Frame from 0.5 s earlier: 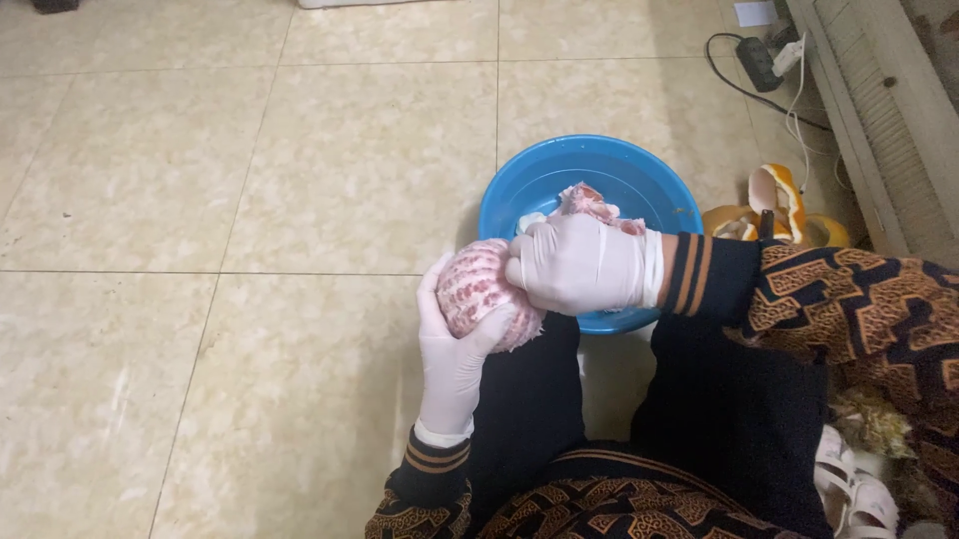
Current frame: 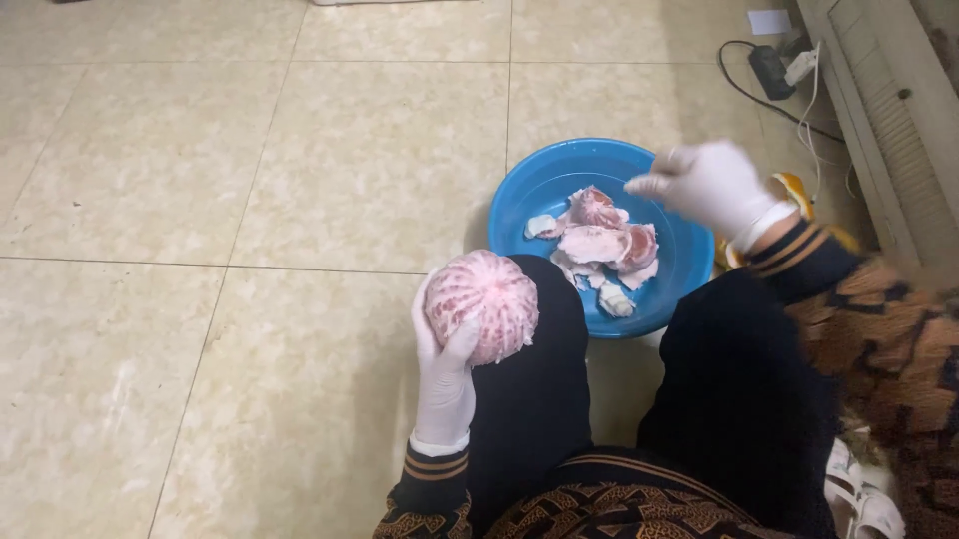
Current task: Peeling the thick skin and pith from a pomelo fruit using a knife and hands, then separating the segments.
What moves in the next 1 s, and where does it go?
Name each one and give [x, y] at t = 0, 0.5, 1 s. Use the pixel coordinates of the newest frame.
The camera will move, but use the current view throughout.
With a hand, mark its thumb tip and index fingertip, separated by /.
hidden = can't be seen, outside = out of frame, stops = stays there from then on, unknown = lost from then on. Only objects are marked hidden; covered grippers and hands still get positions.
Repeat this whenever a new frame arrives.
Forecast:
peeled pink pomelo: [481, 305] [467, 299] [430, 187]
knife with dark handle: [788, 238] [788, 238] [815, 295]
left hand: [488, 315]/[436, 268] [459, 291]/[420, 264] [396, 205]/[423, 124]
right hand: [630, 183]/[657, 185] [627, 236]/[612, 205] [814, 251]/[812, 231]

